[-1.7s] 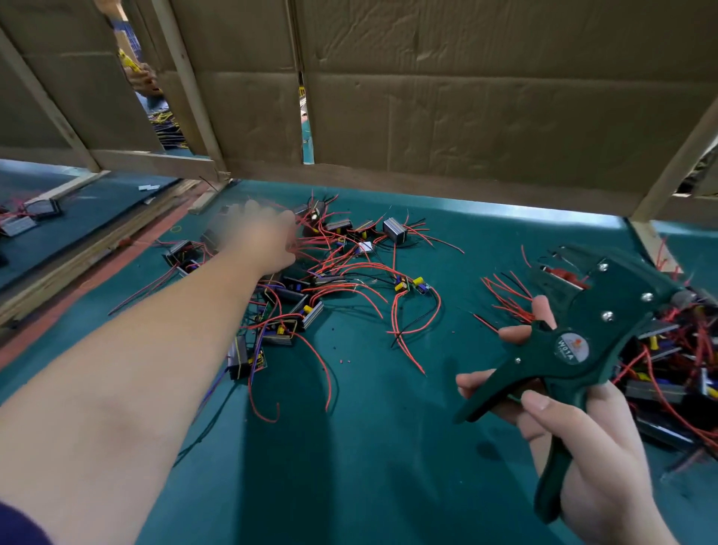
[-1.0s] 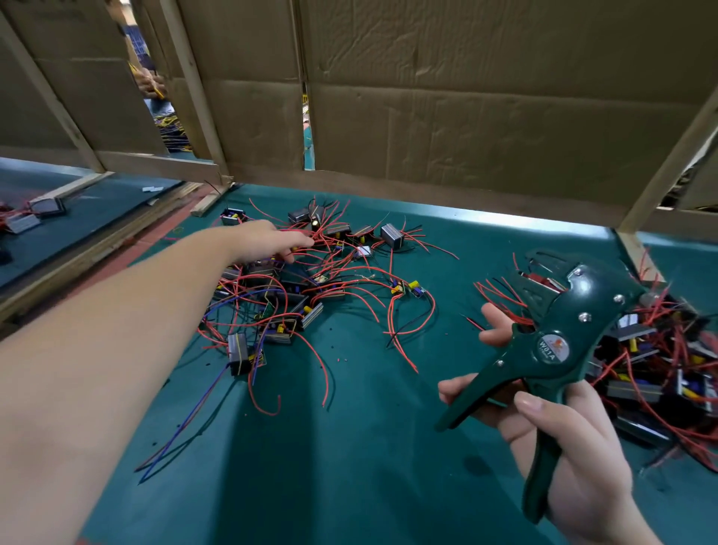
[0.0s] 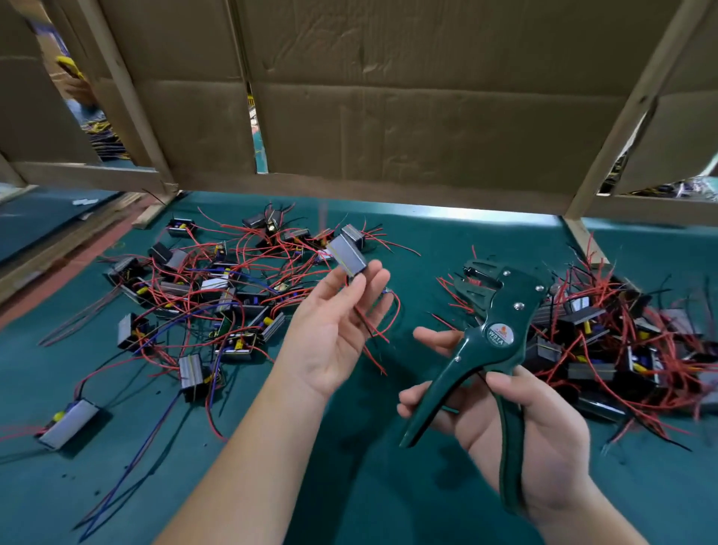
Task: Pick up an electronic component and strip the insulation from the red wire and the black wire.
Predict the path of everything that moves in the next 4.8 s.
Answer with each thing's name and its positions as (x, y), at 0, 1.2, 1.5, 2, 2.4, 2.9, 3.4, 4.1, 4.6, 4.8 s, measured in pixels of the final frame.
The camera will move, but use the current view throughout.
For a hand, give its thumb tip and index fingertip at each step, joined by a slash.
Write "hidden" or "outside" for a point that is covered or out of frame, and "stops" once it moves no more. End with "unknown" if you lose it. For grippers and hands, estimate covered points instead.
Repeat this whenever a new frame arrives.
green wire stripper: (491, 346) (466, 345) (474, 341) (464, 347) (445, 366) (445, 375) (451, 372) (486, 350) (443, 366) (440, 371)
left hand: (363, 279)/(360, 263) (404, 341)/(397, 354) (399, 340)/(403, 354) (380, 303)/(383, 312) (386, 305)/(392, 310) (378, 317)/(381, 322) (384, 324)/(390, 337) (357, 301)/(351, 314) (378, 318)/(382, 311) (379, 313)/(383, 314)
right hand: (486, 381)/(422, 343) (468, 392)/(403, 355) (486, 382)/(407, 347) (462, 386)/(400, 355) (435, 404)/(387, 393) (430, 414)/(399, 407) (407, 398)/(416, 415) (474, 387)/(454, 387) (443, 400)/(398, 395) (434, 403)/(390, 401)

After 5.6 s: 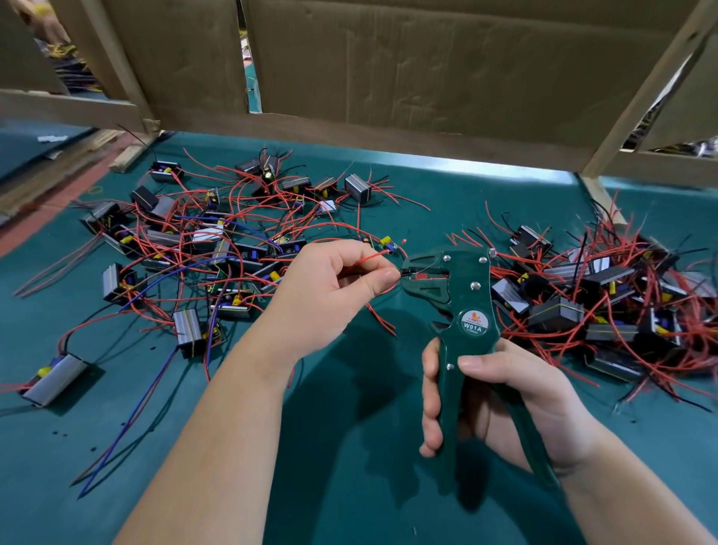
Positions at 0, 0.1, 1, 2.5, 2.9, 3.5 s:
green wire stripper: (471, 336) (472, 336) (467, 323) (579, 299) (540, 314) (483, 337)
grey component with red and black wires: hidden hidden (400, 312) (474, 273) (445, 298) (396, 342)
left hand: (395, 275)/(396, 282) (394, 276)/(395, 281) (397, 247)/(414, 228) (277, 213)/(298, 219) (337, 207)/(369, 219) (313, 217)/(327, 215)
right hand: (454, 373)/(420, 371) (453, 369)/(421, 372) (462, 361)/(385, 322) (488, 331)/(467, 345) unknown

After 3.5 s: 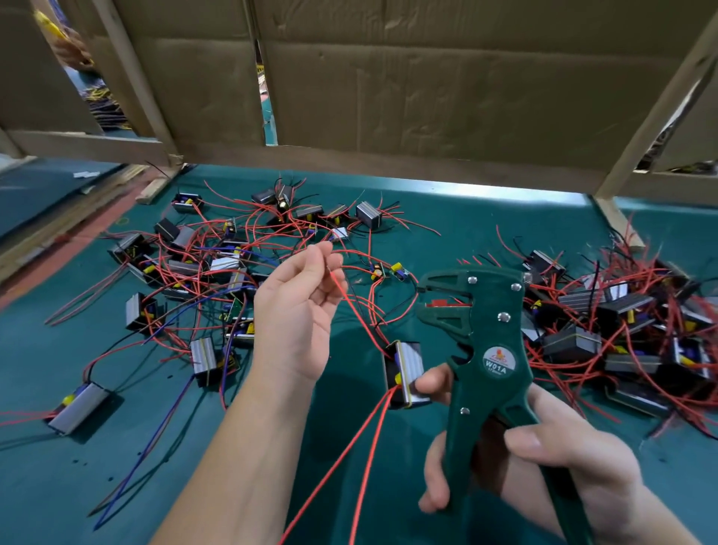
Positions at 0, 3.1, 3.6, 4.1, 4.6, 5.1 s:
green wire stripper: (492, 373) hidden (551, 345) (562, 338) (505, 348) (490, 352)
grey component with red and black wires: (405, 374) (675, 272) stops
grey component with red and black wires: hidden (231, 160) (378, 253) (393, 298) (419, 316) (429, 340)
left hand: (322, 249)/(336, 248) (221, 101)/(214, 125) (362, 202)/(351, 238) (378, 263)/(367, 285) (408, 280)/(400, 307) (421, 317)/(427, 293)

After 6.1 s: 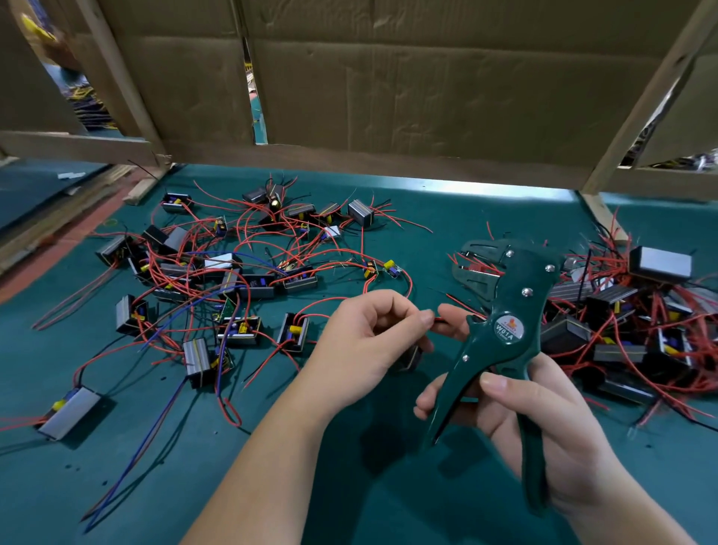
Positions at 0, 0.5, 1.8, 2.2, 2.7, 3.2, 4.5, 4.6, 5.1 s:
green wire stripper: (501, 342) (502, 342) (484, 364) (488, 363) (516, 335) (470, 361) (528, 326) (512, 335) (431, 375)
grey component with red and black wires: (406, 357) (407, 345) (381, 342) (378, 345) (380, 341) (379, 337) (379, 356) (386, 353) hidden
left hand: (428, 313)/(423, 332) (418, 294)/(416, 314) (418, 295)/(414, 302) (408, 298)/(411, 308) (396, 307)/(393, 323) (398, 300)/(399, 296) (400, 313)/(407, 319) (400, 307)/(403, 312) (399, 306)/(393, 275)
right hand: (473, 374)/(438, 316) (478, 376)/(441, 314) (467, 403)/(429, 393) (471, 405)/(437, 400) (510, 347)/(475, 364) (465, 400)/(418, 389) (514, 343)/(480, 337) (503, 365)/(460, 342) (407, 416)/(388, 396)

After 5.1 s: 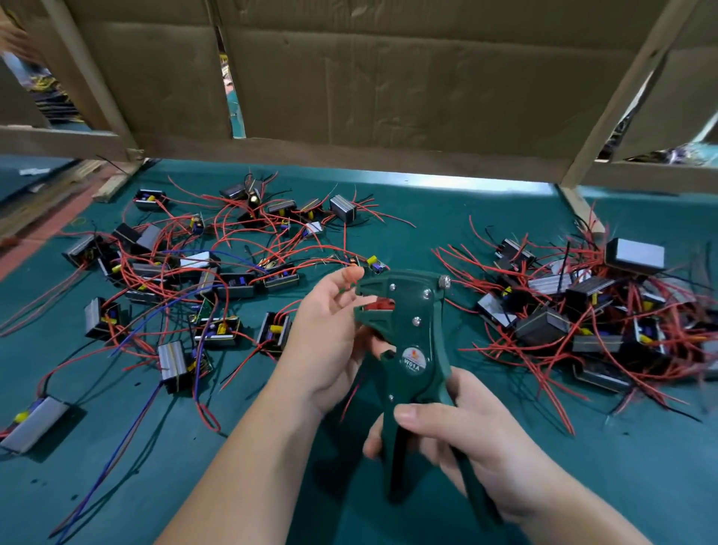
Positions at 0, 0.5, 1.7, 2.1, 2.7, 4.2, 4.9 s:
green wire stripper: (413, 372) (527, 308) hidden hidden (491, 317) (477, 319) (515, 307)
grey component with red and black wires: (148, 237) (148, 237) hidden hidden (156, 225) (304, 271) (328, 281)
left hand: (381, 302)/(375, 271) (345, 274)/(359, 271) (168, 244)/(145, 231) (134, 239)/(122, 225) (161, 231)/(133, 230) (354, 254)/(335, 254) (389, 275)/(358, 262)
right hand: (389, 415)/(370, 394) (488, 337)/(485, 310) unknown

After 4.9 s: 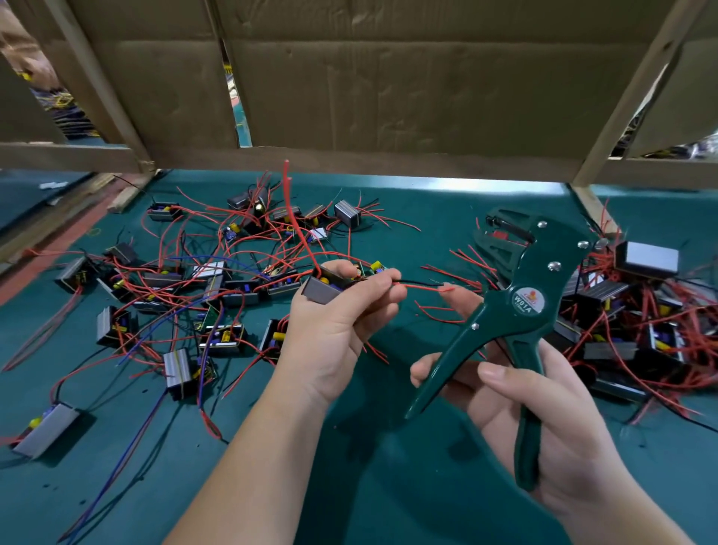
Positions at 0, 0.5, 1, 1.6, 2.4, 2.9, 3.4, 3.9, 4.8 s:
green wire stripper: (517, 315) (516, 312) (488, 322) (450, 347) (459, 352) (460, 352) (514, 324) (478, 335) (465, 340)
grey component with red and black wires: (323, 290) (349, 302) (315, 301) (295, 277) (291, 252) (295, 256) (356, 239) (314, 271) (276, 265)
left hand: (387, 282)/(356, 269) (414, 287)/(412, 259) (412, 285)/(409, 286) (387, 269)/(382, 281) (387, 283)/(382, 303) (387, 280)/(387, 296) (387, 281)/(391, 285) (393, 286)/(407, 289) (368, 271)/(378, 257)
right hand: (474, 365)/(445, 302) (473, 364)/(442, 294) (445, 383)/(425, 309) (432, 406)/(385, 364) (434, 401)/(412, 381) (436, 409)/(417, 387) (480, 344)/(473, 361) (454, 367)/(441, 383) (476, 391)/(414, 369)

